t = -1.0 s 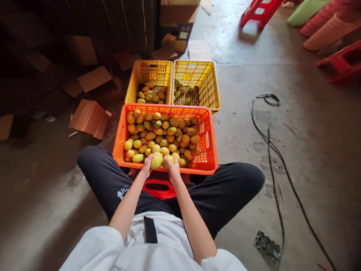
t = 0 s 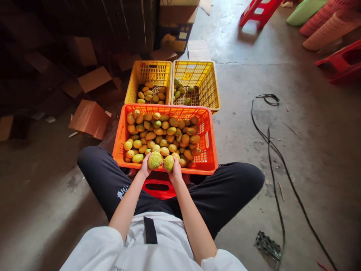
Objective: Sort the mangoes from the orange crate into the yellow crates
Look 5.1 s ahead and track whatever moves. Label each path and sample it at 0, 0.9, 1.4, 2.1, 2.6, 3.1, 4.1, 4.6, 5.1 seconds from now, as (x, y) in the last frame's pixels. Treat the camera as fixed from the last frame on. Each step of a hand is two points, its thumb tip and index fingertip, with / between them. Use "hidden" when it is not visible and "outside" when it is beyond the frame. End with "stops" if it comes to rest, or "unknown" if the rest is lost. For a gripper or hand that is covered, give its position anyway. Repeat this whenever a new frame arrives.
right hand: (172, 152)/(168, 155) (167, 155)/(168, 159) (170, 154)/(169, 158) (163, 155)/(168, 156) (170, 154)/(169, 157) (171, 155)/(168, 157) (168, 155)/(168, 156) (170, 155)/(169, 156) (167, 154)/(171, 155)

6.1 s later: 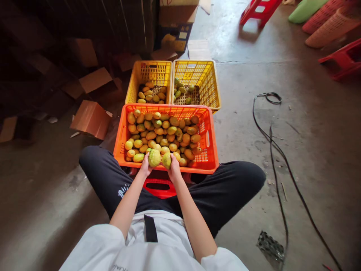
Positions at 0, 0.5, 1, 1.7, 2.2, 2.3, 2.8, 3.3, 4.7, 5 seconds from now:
left hand: (149, 151)/(157, 151) (153, 149)/(154, 151) (157, 154)/(154, 152) (148, 150)/(157, 151) (155, 150)/(154, 153) (156, 151)/(154, 153) (153, 150)/(156, 153) (154, 150)/(156, 154) (152, 152)/(155, 153) (148, 149)/(155, 151)
right hand: (169, 152)/(168, 154) (163, 155)/(168, 154) (165, 155)/(167, 155) (172, 151)/(168, 155) (163, 155)/(170, 155) (163, 155)/(170, 155) (168, 154)/(167, 155) (173, 152)/(167, 155) stops

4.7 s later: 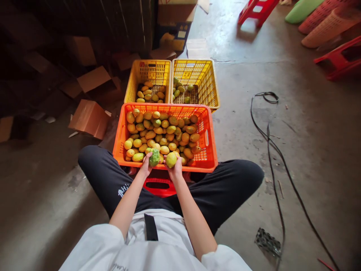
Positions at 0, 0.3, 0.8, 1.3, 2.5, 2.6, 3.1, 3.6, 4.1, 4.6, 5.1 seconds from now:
right hand: (176, 150)/(169, 154) (175, 152)/(170, 153) (166, 153)/(170, 153) (172, 151)/(173, 154) (168, 152)/(167, 153) (168, 152)/(166, 153) (165, 152)/(168, 154) (169, 151)/(168, 153) (166, 152)/(168, 154) (166, 154)/(168, 155) (170, 151)/(166, 156)

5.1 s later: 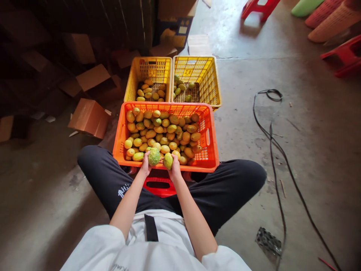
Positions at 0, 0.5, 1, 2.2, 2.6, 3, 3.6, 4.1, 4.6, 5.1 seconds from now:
left hand: (150, 149)/(156, 152) (155, 151)/(151, 151) (151, 151)/(153, 152) (155, 151)/(156, 153) (151, 149)/(156, 151) (157, 152)/(154, 151) (153, 149)/(155, 151) (150, 149)/(155, 150) (155, 150)/(154, 152) (153, 149)/(156, 150)
right hand: (171, 151)/(167, 155) (167, 150)/(165, 155) (163, 155)/(164, 154) (168, 152)/(168, 154) (172, 150)/(170, 156) (163, 154)/(171, 154) (169, 153)/(168, 155) (170, 151)/(169, 155) (164, 154)/(170, 154) (172, 152)/(171, 155)

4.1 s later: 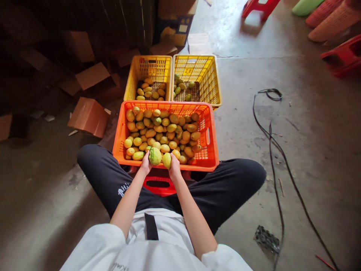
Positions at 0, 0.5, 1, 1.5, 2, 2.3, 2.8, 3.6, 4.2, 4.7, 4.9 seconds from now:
left hand: (149, 148)/(155, 149) (155, 149)/(154, 151) (153, 148)/(156, 149) (150, 147)/(156, 150) (156, 151)/(151, 152) (154, 151)/(155, 152) (150, 147)/(156, 150) (150, 148)/(154, 150) (150, 148)/(157, 151) (158, 153)/(156, 152) (157, 152)/(157, 152)
right hand: (170, 150)/(169, 154) (164, 154)/(170, 153) (172, 151)/(171, 154) (172, 149)/(171, 154) (167, 151)/(170, 154) (170, 150)/(167, 154) (171, 154)/(166, 154) (164, 154)/(168, 153) (169, 152)/(166, 153) (162, 154)/(168, 153) (164, 154)/(168, 155)

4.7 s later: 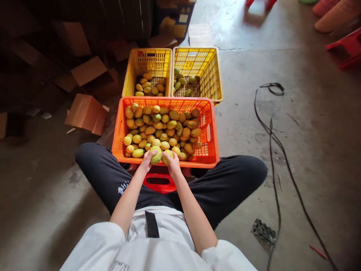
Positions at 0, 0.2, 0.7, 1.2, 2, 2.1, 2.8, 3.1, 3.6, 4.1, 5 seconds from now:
bumpy round green fruit: (156, 155) (156, 155) (153, 154) (153, 152) (156, 154) (156, 154) (154, 153) (155, 153) (155, 154) (153, 153) (146, 97)
smooth yellow-green mango: (168, 157) (167, 157) (167, 157) (167, 157) (167, 157) (167, 157) (168, 157) (168, 157) (168, 158) (176, 146) hidden
left hand: (158, 150)/(156, 149) (156, 150)/(156, 150) (149, 145)/(157, 147) (152, 145)/(153, 147) (153, 148)/(156, 149) (152, 147)/(157, 148) (154, 147)/(155, 148) (152, 147)/(155, 148) (151, 147)/(155, 147) (149, 147)/(156, 147) unknown
right hand: (162, 151)/(167, 151) (164, 151)/(168, 152) (168, 148)/(166, 152) stops

